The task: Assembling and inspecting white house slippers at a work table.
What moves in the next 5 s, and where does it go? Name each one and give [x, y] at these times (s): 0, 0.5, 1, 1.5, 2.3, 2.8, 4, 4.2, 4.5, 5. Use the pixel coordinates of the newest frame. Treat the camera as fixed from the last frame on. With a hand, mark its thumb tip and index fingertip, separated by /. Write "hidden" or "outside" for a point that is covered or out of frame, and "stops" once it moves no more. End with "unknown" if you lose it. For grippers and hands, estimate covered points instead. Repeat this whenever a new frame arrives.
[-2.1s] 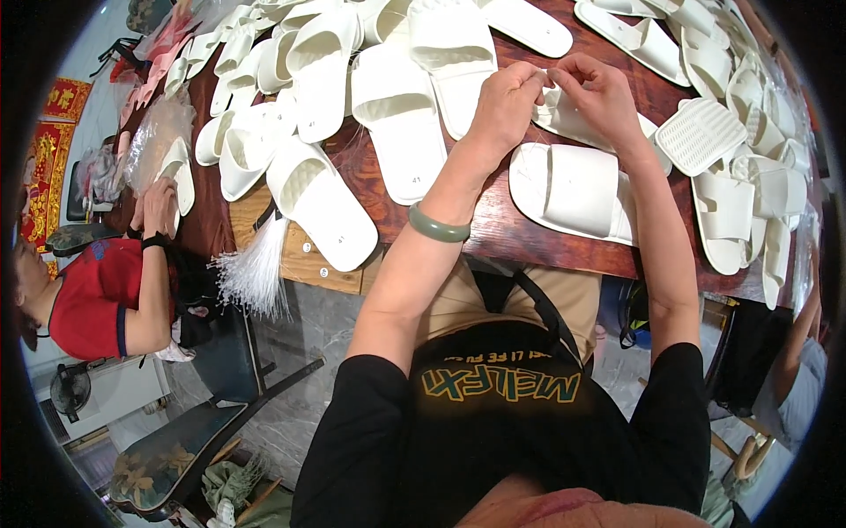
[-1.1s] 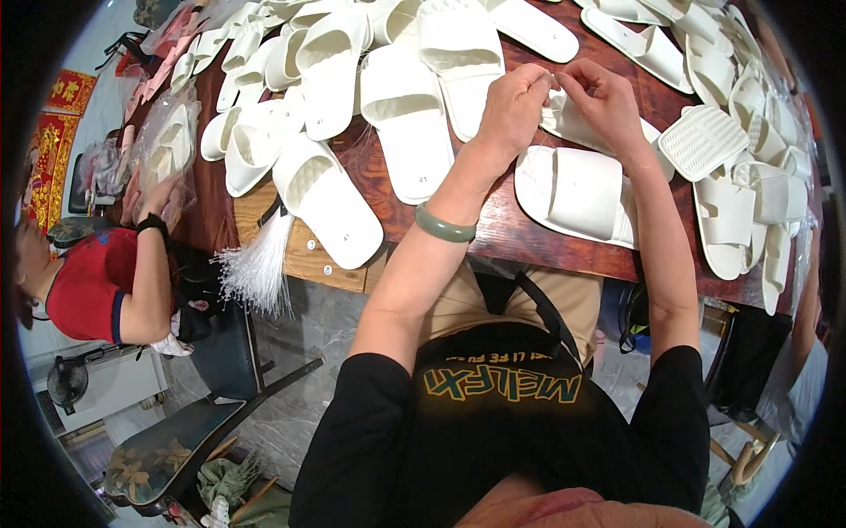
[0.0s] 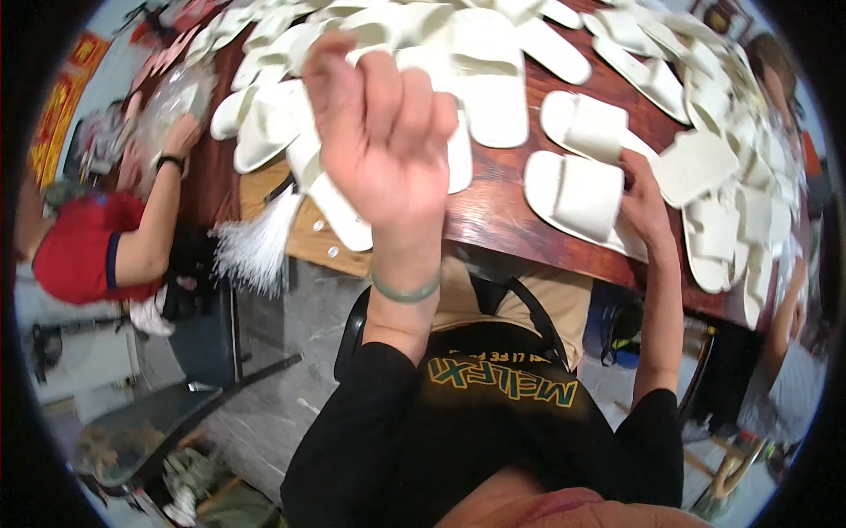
white slipper: [584, 201] [609, 164] [354, 60] [327, 76] hidden hidden hidden hidden hidden hidden
white slipper: [594, 129] [589, 83] [310, 30] [371, 12] hidden hidden hidden hidden hidden hidden
left hand: [314, 63]/[337, 54] [452, 170]/[469, 167] [488, 189]/[490, 183] [461, 181]/[475, 184] [512, 149]/[515, 159] [556, 88]/[557, 95] [575, 108]/[572, 106] [577, 106]/[574, 101] [582, 122]/[577, 121] [569, 120]/[561, 123]
right hand: [608, 183]/[617, 152] [633, 132]/[627, 106] [348, 33]/[345, 23] [350, 69]/[330, 38] [513, 119]/[507, 125] [567, 84]/[548, 73] [569, 93]/[560, 83] [573, 92]/[562, 82] [610, 182]/[623, 147] [711, 274]/[721, 262]

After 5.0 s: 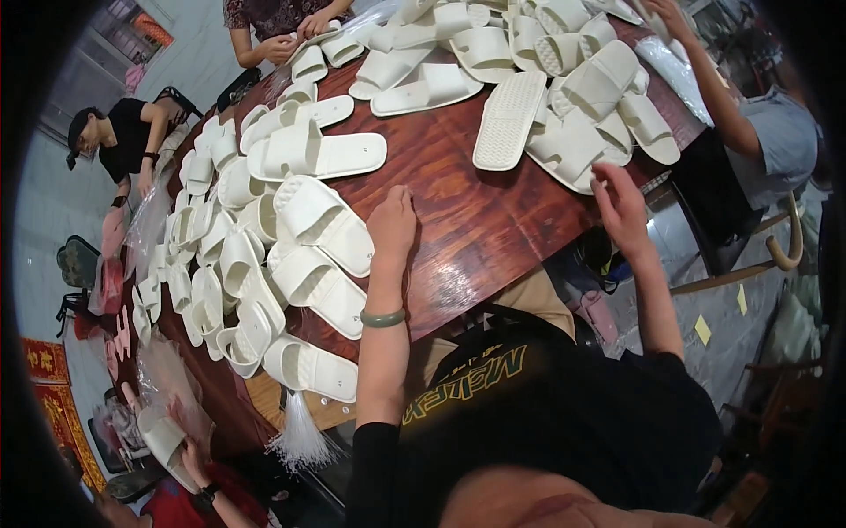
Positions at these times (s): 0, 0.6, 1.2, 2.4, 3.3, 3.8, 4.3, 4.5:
white slipper: [509, 119] [509, 119] [509, 119] [451, 229] [441, 260] [444, 276] [430, 271] [430, 271]
white slipper: [595, 82] [595, 82] [558, 77] [467, 245] [467, 245] [467, 245] [471, 238] [487, 248]
white slipper: hidden hidden [621, 72] [468, 92] [532, 67] [536, 83] [541, 102] [541, 102]
left hand: [407, 191]/[407, 195] [409, 187]/[410, 189] [462, 208]/[459, 203] [381, 187]/[387, 193] [447, 191]/[452, 202] [430, 196]/[442, 205] [440, 331]/[448, 341] [441, 325]/[448, 329]
right hand: [597, 184]/[597, 165] [508, 112]/[517, 83] [566, 94]/[582, 69] [470, 128]/[444, 116] [532, 95]/[518, 91] [549, 51]/[532, 43] [494, 249]/[461, 219] [496, 265]/[455, 231]

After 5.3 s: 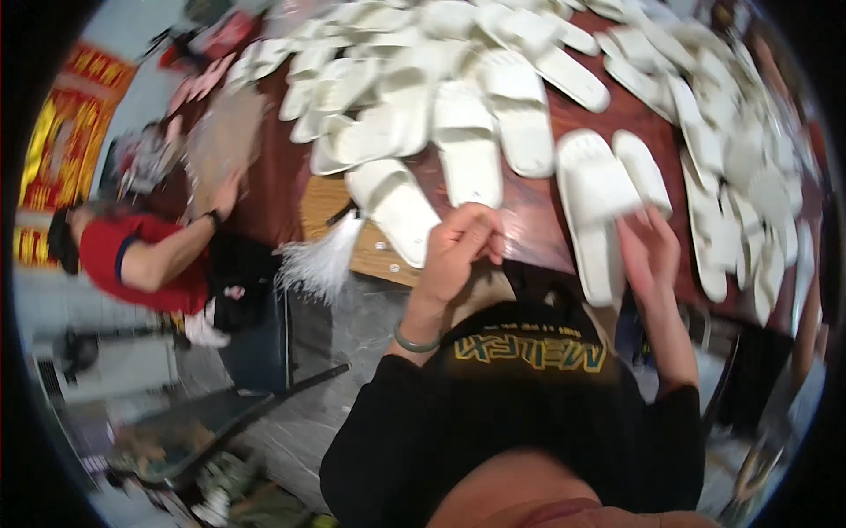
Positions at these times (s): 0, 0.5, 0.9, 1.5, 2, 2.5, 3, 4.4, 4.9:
white slipper: [595, 211] [603, 207] [597, 219] [587, 237] [583, 236] [591, 243] stops
white slipper: [641, 172] [641, 172] [641, 172] [641, 172] [641, 172] [641, 172] [641, 172] [634, 200] [636, 199]
thin plastic tag fastener: hidden [579, 247] [582, 161] [569, 181] [569, 184] [574, 189] [600, 153] [612, 158] [610, 153]
left hand: [485, 214]/[498, 230] [584, 279]/[591, 275] [580, 177]/[584, 168] [569, 182]/[567, 183] [572, 183]/[574, 186] [571, 176]/[576, 185] [589, 147]/[593, 145] [614, 149]/[615, 156] [613, 143]/[616, 148]
right hand: [653, 211]/[645, 201] [589, 289]/[581, 260] [633, 262]/[628, 255] [607, 235]/[606, 241] [596, 223]/[591, 230] [644, 252]/[634, 242] [685, 261]/[682, 246] [640, 208]/[641, 216] [648, 214]/[649, 217]

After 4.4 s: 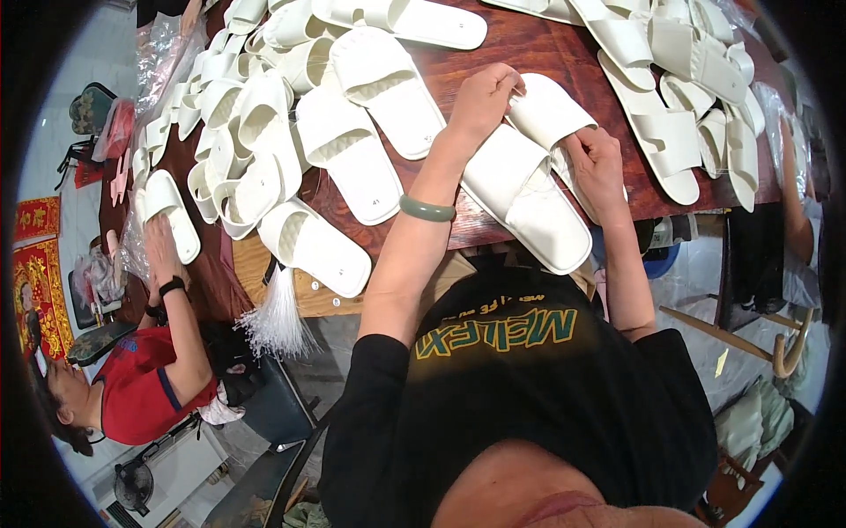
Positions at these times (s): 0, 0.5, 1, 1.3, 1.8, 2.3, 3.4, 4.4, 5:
thin plastic tag fastener: [518, 90] [512, 86] [487, 72] [499, 67] [499, 69] [510, 66] [510, 68] [513, 69] [486, 56]
left hand: [516, 79]/[521, 86] [510, 73]/[516, 77] [479, 57]/[489, 59] [494, 70]/[502, 70] [497, 74]/[506, 75] [501, 73]/[511, 73] [503, 70]/[506, 68] [504, 75]/[507, 70] [441, 50]/[447, 45]
right hand: [569, 135]/[573, 142] [581, 138]/[583, 140] [498, 77]/[493, 83] [505, 71]/[504, 72] [504, 76]/[502, 76] [514, 68]/[518, 67] [516, 76]/[518, 78] [520, 68]/[518, 66] [522, 63]/[525, 49]

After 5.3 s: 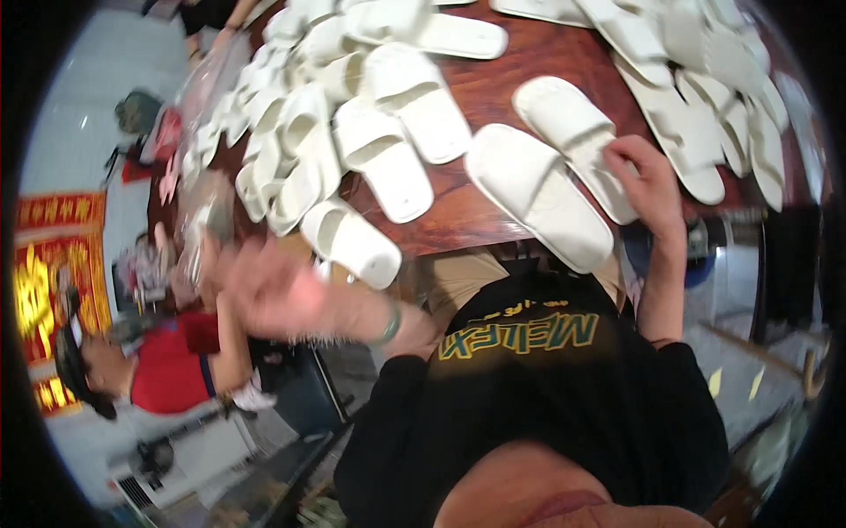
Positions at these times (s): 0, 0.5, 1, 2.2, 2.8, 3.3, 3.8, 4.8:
white slipper: [538, 195] [528, 205] [521, 201] [282, 168] hidden hidden hidden hidden
white slipper: [579, 143] [551, 144] [534, 136] [301, 113] hidden hidden hidden hidden
white slipper: [711, 53] [711, 53] [711, 53] [711, 53] [711, 53] [701, 33] [690, 31] hidden
white slipper: [629, 37] [629, 37] [629, 37] [629, 37] [602, 22] [607, 25] [561, 54] [592, 101]
left hand: [224, 277]/[233, 287] [441, 178]/[444, 173] [447, 164]/[446, 160] [437, 185]/[434, 175] [421, 182]/[434, 179] [421, 180]/[434, 176] [421, 178]/[434, 177] [616, 133]/[607, 119]
right hand: [608, 158]/[607, 149] [527, 156]/[535, 151] [522, 153]/[524, 146] [278, 147]/[275, 137] [603, 22]/[604, 1] [677, 25]/outside [591, 43]/[585, 38] [641, 52]/[654, 68]

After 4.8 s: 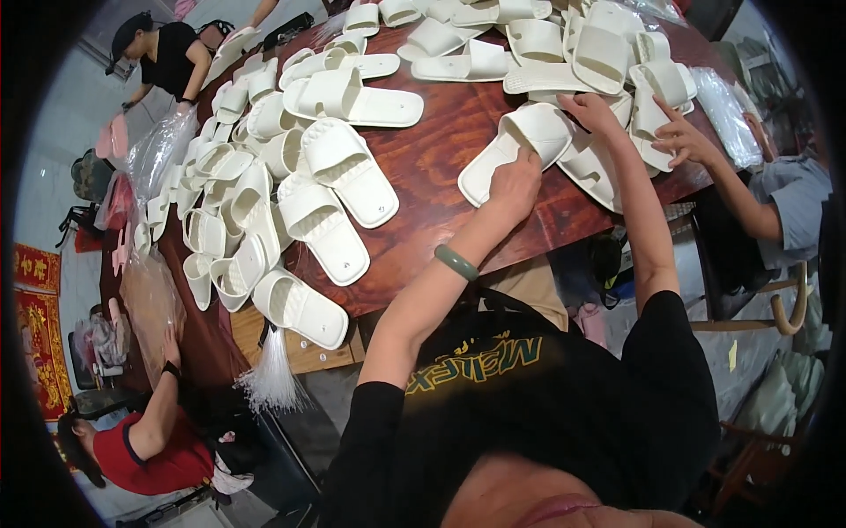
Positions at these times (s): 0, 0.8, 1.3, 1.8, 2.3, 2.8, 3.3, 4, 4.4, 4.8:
white slipper: [516, 152] [466, 180] [455, 189] [441, 203] [462, 209] [439, 202] [435, 194] [435, 194] [452, 171] [420, 135]
white slipper: [555, 79] [576, 109] [521, 104] [491, 93] [507, 176] [508, 197] [503, 189] [503, 189] [499, 196] [453, 195]
left hand: [538, 176]/[529, 165] [444, 199]/[450, 193] [430, 204]/[435, 196] [418, 224]/[425, 219] [422, 202]/[430, 197] [378, 189]/[403, 190] [392, 236]/[406, 190] [493, 238]/[480, 202] [478, 245]/[431, 193] [394, 201]/[388, 172]
right hand: [559, 98]/[572, 110] [579, 114]/[580, 115] [530, 116]/[560, 118] [480, 89]/[493, 83] [502, 210]/[488, 195] [478, 203]/[478, 195] [497, 238]/[480, 204] [484, 273]/[476, 271] [522, 167]/[521, 162] [489, 212]/[494, 206]

